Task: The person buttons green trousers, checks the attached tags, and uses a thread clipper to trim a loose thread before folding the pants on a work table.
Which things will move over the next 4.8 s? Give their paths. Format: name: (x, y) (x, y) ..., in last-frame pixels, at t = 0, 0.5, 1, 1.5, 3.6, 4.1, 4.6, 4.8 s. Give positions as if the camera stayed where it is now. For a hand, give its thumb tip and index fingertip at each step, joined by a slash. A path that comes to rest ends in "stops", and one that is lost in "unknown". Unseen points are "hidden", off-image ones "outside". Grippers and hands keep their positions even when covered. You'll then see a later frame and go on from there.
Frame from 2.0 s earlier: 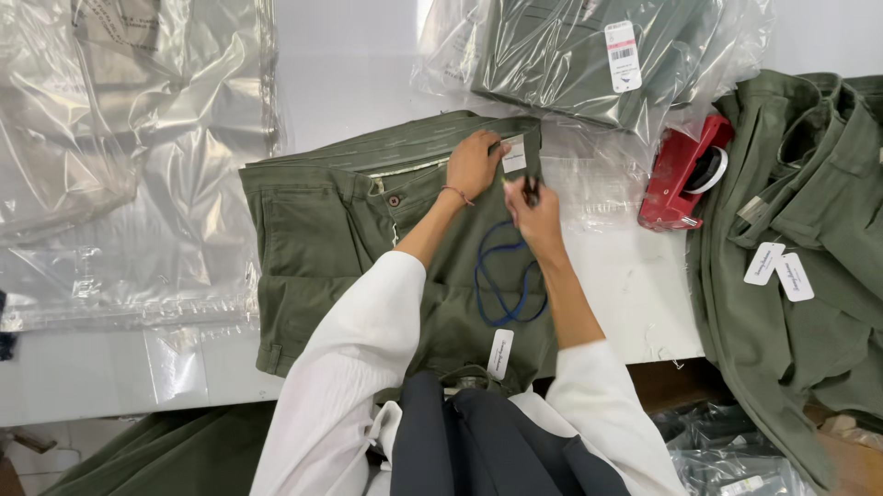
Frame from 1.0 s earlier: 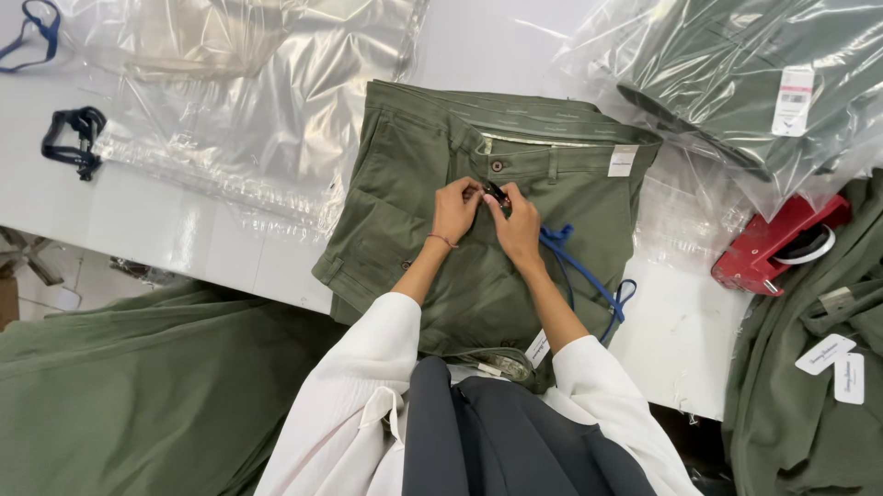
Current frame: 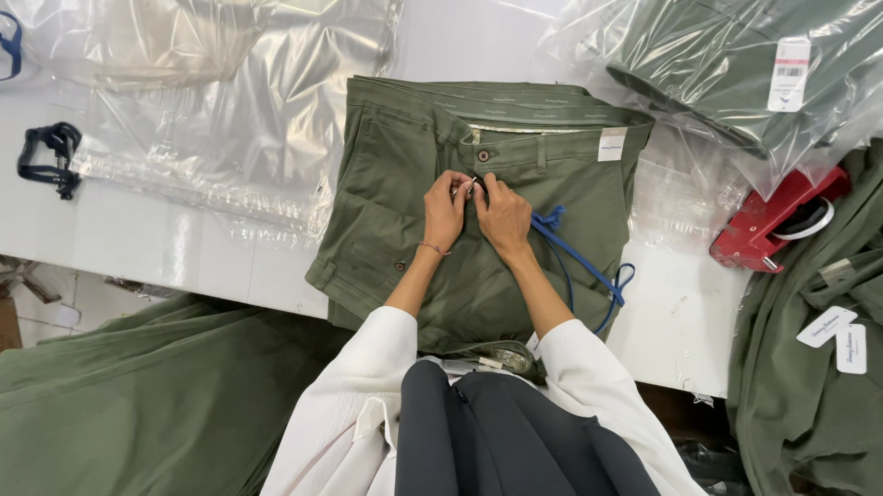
thread clipper with blue cord: (481, 186) (541, 168) (721, 185) stops
bunch of green trousers: (476, 220) (476, 220) (471, 215) (476, 233) outside outside outside outside
left hand: (470, 187)/(470, 188) (469, 199)/(471, 201) (610, 373)/(614, 365) (353, 277)/(328, 281) outside outside outside outside
right hand: (476, 193)/(487, 193) (537, 173)/(544, 177) (657, 287)/(668, 308) (559, 339)/(560, 366) (509, 395)/(524, 383) unknown

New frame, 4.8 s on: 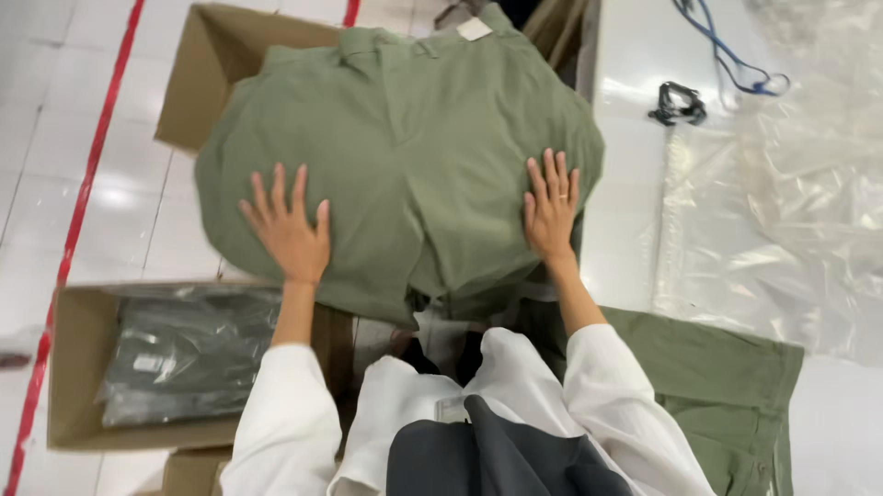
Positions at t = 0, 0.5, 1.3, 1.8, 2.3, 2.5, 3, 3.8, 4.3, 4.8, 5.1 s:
green trousers with blue size tag: (704, 406) (704, 406) (704, 406) (704, 406) (704, 406) (704, 406) (704, 406) (704, 406) (704, 406) (704, 406) (683, 460)
left hand: (325, 208)/(302, 176) (345, 237)/(345, 213) (619, 423)/(638, 423) outside outside outside outside outside (771, 470)/(779, 464) (747, 434)/(779, 441) (756, 421)/(782, 383)
right hand: (525, 198)/(529, 163) (577, 335)/(606, 324) outside outside outside outside outside outside outside unknown

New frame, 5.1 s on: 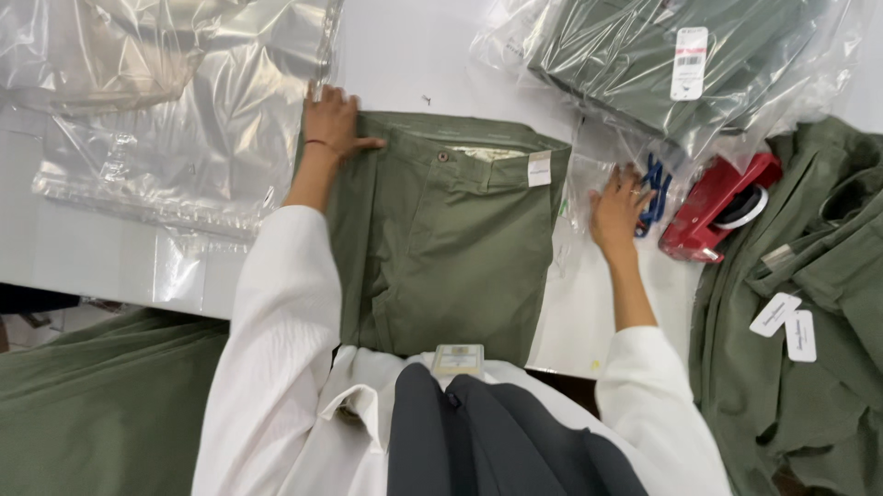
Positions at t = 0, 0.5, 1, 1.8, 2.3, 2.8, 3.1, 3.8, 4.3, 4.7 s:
thread clipper with blue cord: (637, 185) (650, 214) (650, 214) (650, 214) (650, 214) (638, 197) (634, 193) (427, 185) (418, 177) (417, 177)
green trousers with blue size tag: (435, 237) (415, 332) (435, 302) stops
knotted white string: hidden (432, 195) (432, 195) (432, 195) (432, 195) (433, 195) (433, 196) (412, 208) (408, 181) (407, 179)
left hand: (395, 161)/(361, 118) (227, 288)/(166, 272) (360, 239)/(353, 217) (543, 172)/(528, 175) (407, 169)/(402, 172) (419, 169)/(417, 173) (427, 175)/(424, 182) (417, 193)/(419, 192) (407, 177)/(409, 181) (404, 174)/(405, 178)
right hand: (592, 201)/(618, 171) (629, 366)/(635, 374) (545, 264)/(542, 255) (513, 227)/(514, 233) (595, 352)/(588, 359) (640, 203)/(648, 192) (643, 210)/(649, 198) (411, 189)/(411, 186) (415, 181)/(419, 176) (413, 188)/(424, 182)

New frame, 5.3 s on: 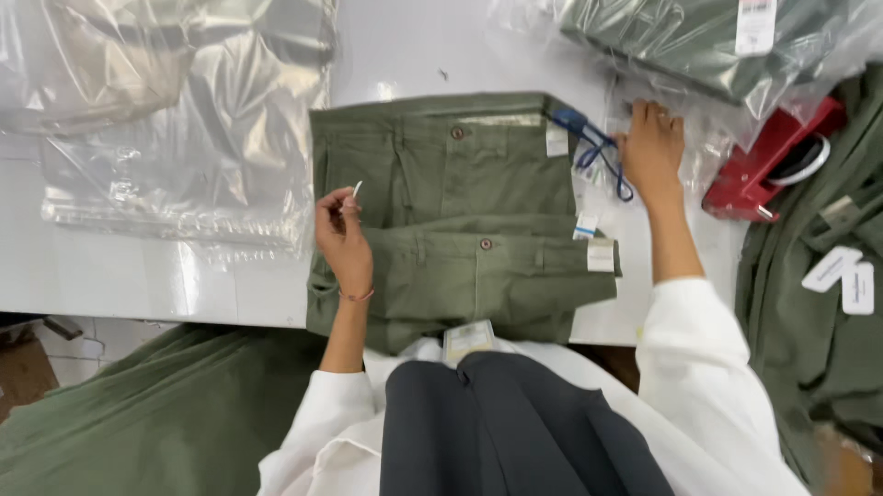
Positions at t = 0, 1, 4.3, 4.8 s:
thread clipper with blue cord: (631, 117) (651, 128) stops
green trousers with blue size tag: (466, 282) (450, 240) hidden hidden
left hand: (352, 213)/(359, 210) (334, 179)/(312, 159) (252, 307)/(204, 297) (450, 239)/(431, 208)
right hand: (606, 144)/(629, 115) (575, 168)/(580, 151) (607, 301)/(604, 297) (669, 356)/(690, 365)

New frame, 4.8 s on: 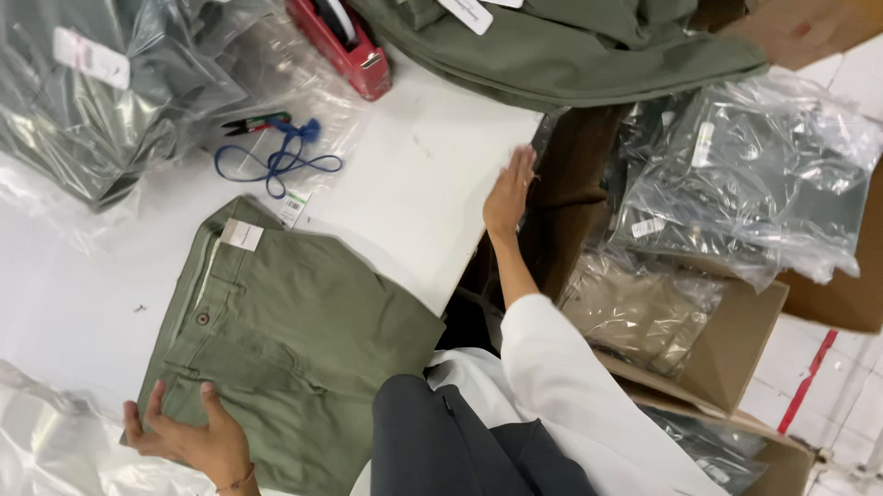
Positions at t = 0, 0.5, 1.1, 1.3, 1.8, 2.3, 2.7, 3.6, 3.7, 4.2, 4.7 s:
thread clipper with blue cord: (257, 124) (257, 124) (257, 124) (257, 124) (231, 126) outside outside outside stops
green trousers with green size tag: (283, 351) (283, 351) (283, 351) (283, 351) (283, 351) (283, 351) (283, 351) (316, 361) (342, 381) (414, 396) (328, 309)
left hand: (204, 390)/(164, 396) (193, 425)/(166, 425) (218, 397)/(204, 396) (232, 386)/(215, 382) (273, 394)/(248, 396) (274, 388)/(257, 394) (272, 385)/(251, 390) (212, 408)/(163, 394) (245, 416)/(200, 387) outside (138, 412)/(119, 420)
right hand: (504, 176)/(523, 157) (526, 180)/(521, 178) (496, 216)/(489, 193) (498, 169)/(499, 149) (252, 130)/(246, 119) outside outside (282, 378)/(254, 363) (336, 458)/(326, 442) outside (226, 190)/(236, 165)

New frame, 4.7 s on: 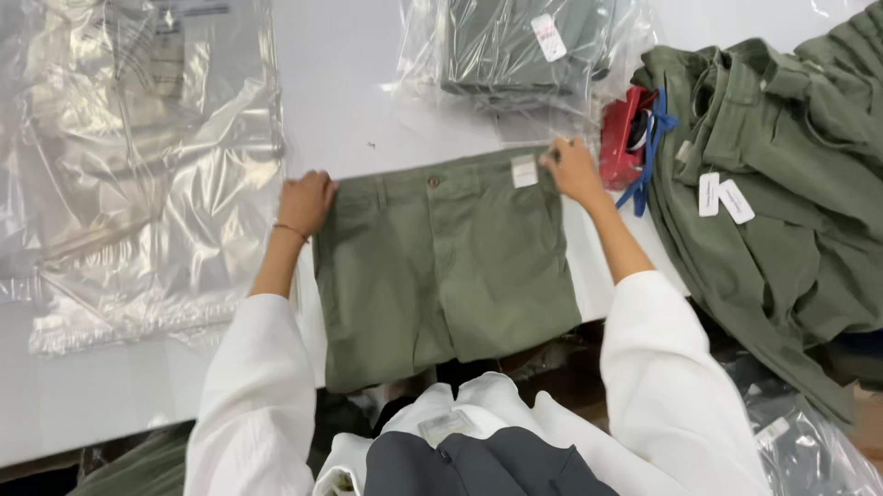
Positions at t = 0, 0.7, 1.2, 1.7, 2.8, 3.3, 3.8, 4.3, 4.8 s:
green trousers in clear plastic bag: (524, 39) outside outside outside outside (556, 67) stops
left hand: (346, 197)/(331, 190) (503, 12)/(471, 22) outside outside outside (365, 247)/(344, 223) (388, 309)/(367, 278) (387, 310)/(366, 280) (444, 237)/(445, 225)
right hand: (538, 149)/(552, 145) (629, 40)/(632, 28) outside outside outside (499, 181)/(497, 156) (459, 216)/(462, 210) (476, 205)/(475, 204) (524, 279)/(527, 274)

